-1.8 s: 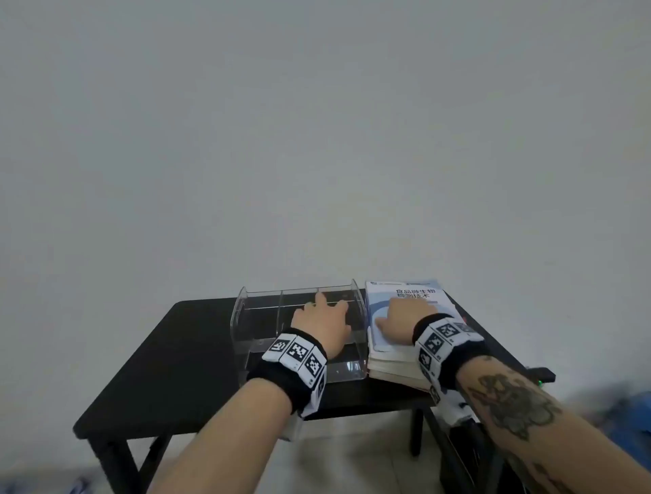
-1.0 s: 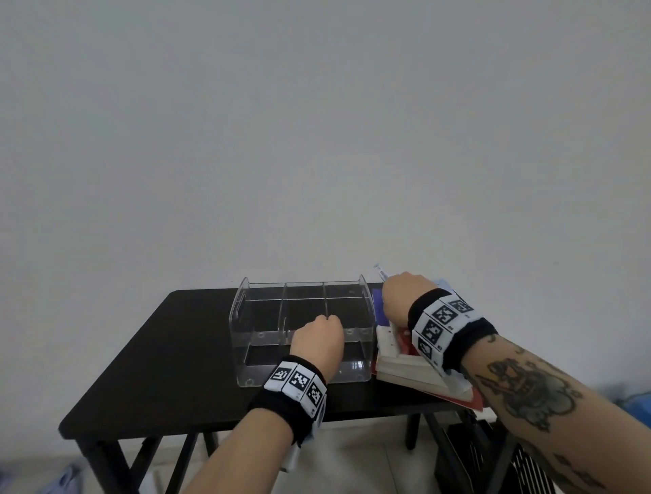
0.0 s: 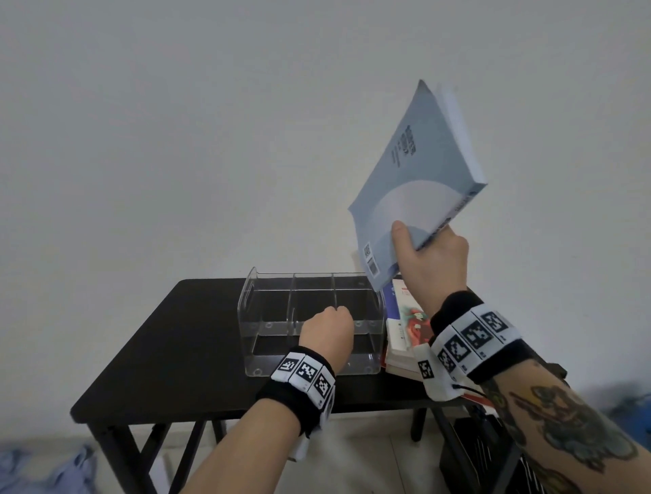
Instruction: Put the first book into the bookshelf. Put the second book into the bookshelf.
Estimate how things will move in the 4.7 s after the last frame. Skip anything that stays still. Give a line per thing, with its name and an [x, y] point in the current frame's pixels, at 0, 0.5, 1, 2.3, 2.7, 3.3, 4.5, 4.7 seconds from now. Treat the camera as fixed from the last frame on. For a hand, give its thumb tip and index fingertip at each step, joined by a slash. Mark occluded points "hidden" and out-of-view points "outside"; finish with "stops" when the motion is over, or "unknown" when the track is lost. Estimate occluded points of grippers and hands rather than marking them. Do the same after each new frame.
large light blue textbook: [412, 183] [379, 264] [375, 293] [380, 286] [379, 286] [374, 301] [388, 278] [390, 291]
white book with red illustration and calligraphy: [415, 318] [415, 318] [415, 318] [415, 318] [452, 293] [475, 177] [380, 298] [379, 294]
left hand: [338, 327]/[339, 321] [336, 328]/[338, 299] [335, 330]/[338, 307] [391, 368]/[371, 298] [388, 368]/[369, 296] [390, 366]/[368, 298] [396, 376]/[363, 295] [400, 373]/[364, 295]
right hand: [402, 220]/[410, 229] [375, 288]/[388, 265] [370, 300]/[380, 292] [445, 322]/[467, 333] [475, 277]/[483, 284] [420, 227]/[418, 276] [428, 316]/[422, 293] [437, 313]/[463, 309]

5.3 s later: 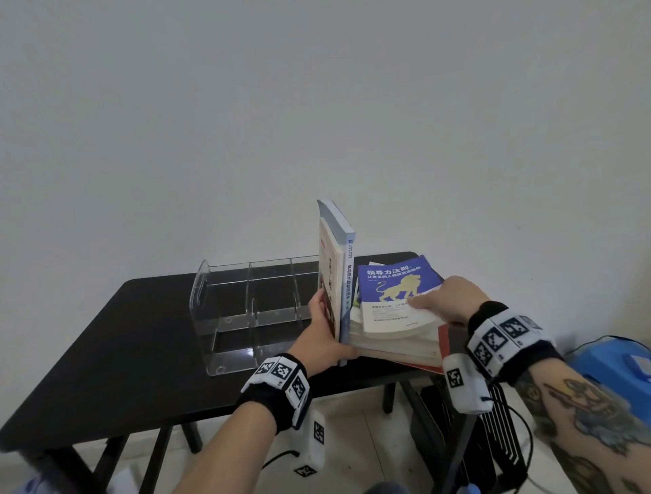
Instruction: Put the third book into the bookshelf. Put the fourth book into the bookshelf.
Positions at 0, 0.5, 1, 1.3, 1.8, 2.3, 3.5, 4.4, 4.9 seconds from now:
large light blue textbook: [345, 270] [346, 273] [344, 273] [345, 309] [348, 245] [348, 250] [345, 281] [345, 277] [348, 267]
white book with red illustration and calligraphy: [331, 275] [331, 273] [328, 271] [326, 299] hidden hidden [332, 280] [336, 277] hidden
blue book with lion cover: [399, 295] [413, 284] [462, 176] [361, 168] [309, 257] [327, 270] [324, 275] [322, 276] hidden
thin illustrated book with green edge: hidden hidden [398, 302] [398, 302] [398, 302] [398, 302] [398, 302] [434, 188] [350, 219]
left hand: [356, 355]/[323, 288] [360, 360]/[323, 287] [350, 355]/[323, 290] [352, 356]/[327, 290] [355, 360]/[308, 297] [344, 339]/[336, 311] [329, 324]/[324, 298] [331, 344]/[321, 296] [334, 341]/[319, 304]
right hand: [411, 303]/[436, 309] [428, 290]/[425, 293] [418, 221]/[419, 223] [344, 235]/[348, 254] [315, 285]/[328, 243] [318, 303]/[343, 260] [405, 306]/[435, 308] [402, 238]/[391, 269] [327, 275]/[329, 299]

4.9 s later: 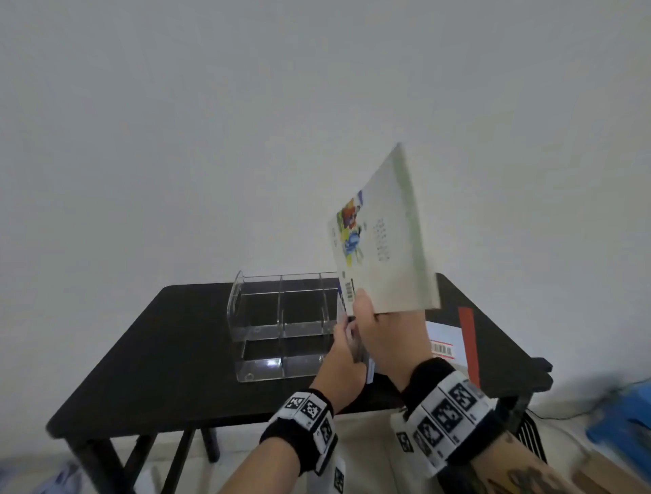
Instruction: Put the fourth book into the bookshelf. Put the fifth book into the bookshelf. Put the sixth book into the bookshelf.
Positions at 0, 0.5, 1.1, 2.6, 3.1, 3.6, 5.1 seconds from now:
thin illustrated book with green edge: [381, 239] [353, 274] [345, 287] [348, 290] hidden hidden [353, 298]
black and lavender book: [446, 338] [446, 338] [446, 338] [511, 191] [354, 266] [345, 287] [340, 291]
left hand: [359, 358]/[345, 320] [378, 360]/[361, 334] [368, 361]/[354, 310] [354, 358]/[331, 309] [381, 358]/[350, 320] [366, 386]/[356, 343] [379, 370]/[335, 313]
right hand: [357, 292]/[357, 315] [345, 315]/[357, 300] [384, 329]/[391, 347] [439, 232]/[427, 236] [343, 308]/[359, 329] [333, 324]/[343, 332] [450, 329]/[453, 338]

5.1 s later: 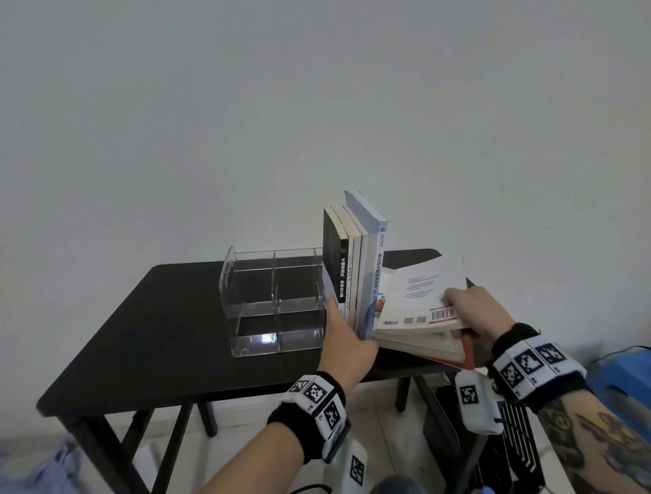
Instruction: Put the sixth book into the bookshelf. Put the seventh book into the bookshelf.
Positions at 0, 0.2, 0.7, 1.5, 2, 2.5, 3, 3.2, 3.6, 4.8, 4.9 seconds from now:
white book with black text: [422, 295] [444, 254] [505, 191] [335, 250] [324, 261] [327, 268] [327, 270] [327, 272] [327, 269] hidden hidden
thin illustrated book with lilac edge: [387, 300] [387, 300] [387, 300] [387, 300] [387, 300] [387, 300] [387, 300] [404, 293] [439, 194] [317, 252] [317, 256]
left hand: [375, 342]/[330, 287] [380, 343]/[331, 283] [372, 350]/[334, 281] [344, 335]/[331, 317] [348, 316]/[319, 284] [341, 337]/[320, 284] [342, 341]/[324, 301] [340, 342]/[323, 302] [339, 342]/[324, 303] [338, 335]/[324, 308] [342, 334]/[321, 298]
right hand: [445, 301]/[448, 310] [460, 269]/[473, 260] [414, 240]/[402, 252] [331, 303]/[339, 290] [334, 317]/[333, 314] [403, 308]/[401, 312] [422, 313]/[447, 320] [456, 282]/[455, 296] [434, 219]/[435, 212] [324, 301]/[333, 303] [323, 302]/[334, 309]

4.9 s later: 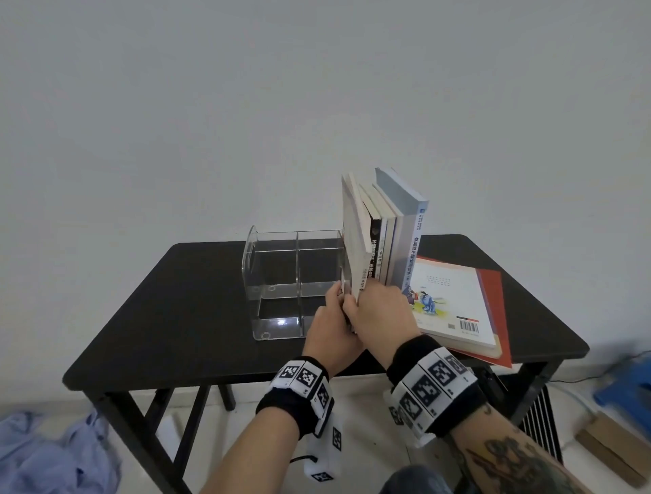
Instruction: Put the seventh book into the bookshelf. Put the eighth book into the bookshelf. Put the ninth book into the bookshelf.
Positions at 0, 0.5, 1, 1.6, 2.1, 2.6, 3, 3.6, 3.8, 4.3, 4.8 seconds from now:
thin illustrated book with lilac edge: [357, 239] [356, 244] [350, 244] [350, 250] [350, 253] [349, 252] [350, 252] hidden hidden hidden [356, 255]
thin illustrated book with orange edge: [448, 300] [448, 300] [448, 300] [448, 300] [448, 300] [458, 275] [559, 140] [393, 195] [345, 235] [348, 243] [343, 250]
left hand: [367, 322]/[345, 283] [365, 315]/[358, 286] [357, 324]/[348, 301] [366, 328]/[351, 301] [365, 328]/[351, 296] [363, 321]/[349, 286] [359, 317]/[350, 287] [364, 313]/[342, 281] [360, 306]/[323, 268] [371, 308]/[354, 274] [359, 326]/[342, 271]
right hand: [349, 289]/[360, 296] [346, 301]/[355, 309] [348, 286]/[357, 306] [382, 308]/[392, 331] [445, 303]/[483, 309] [493, 264]/[494, 271] [487, 210]/[473, 209] [357, 268]/[356, 292] [343, 295]/[349, 269] [350, 313]/[350, 298] [428, 299]/[437, 288]

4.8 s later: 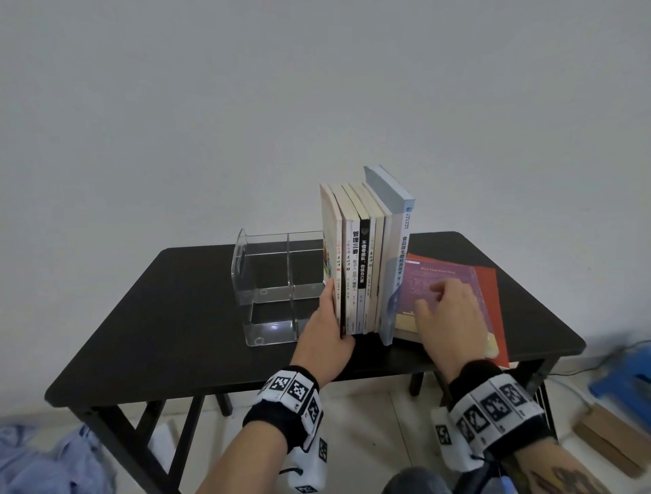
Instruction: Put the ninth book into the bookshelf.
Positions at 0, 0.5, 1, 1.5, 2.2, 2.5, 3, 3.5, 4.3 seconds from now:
thick purple book: [442, 297] [442, 297] [459, 286] [630, 9] [339, 206] [334, 232] [331, 244] [326, 249] [331, 254]
left hand: [353, 329]/[335, 274] [354, 332]/[340, 276] [354, 334]/[341, 275] [355, 334]/[340, 274] [359, 309]/[338, 288] [356, 309]/[314, 262] [353, 300]/[333, 278] [353, 317]/[327, 277] [343, 327]/[334, 274]
right hand: [423, 300]/[432, 289] [432, 315]/[476, 308] [459, 278]/[463, 283] [492, 142]/[530, 125] [311, 295]/[308, 285] [320, 300]/[332, 309] [310, 306]/[331, 303] [330, 317]/[335, 313] [345, 334]/[346, 336]

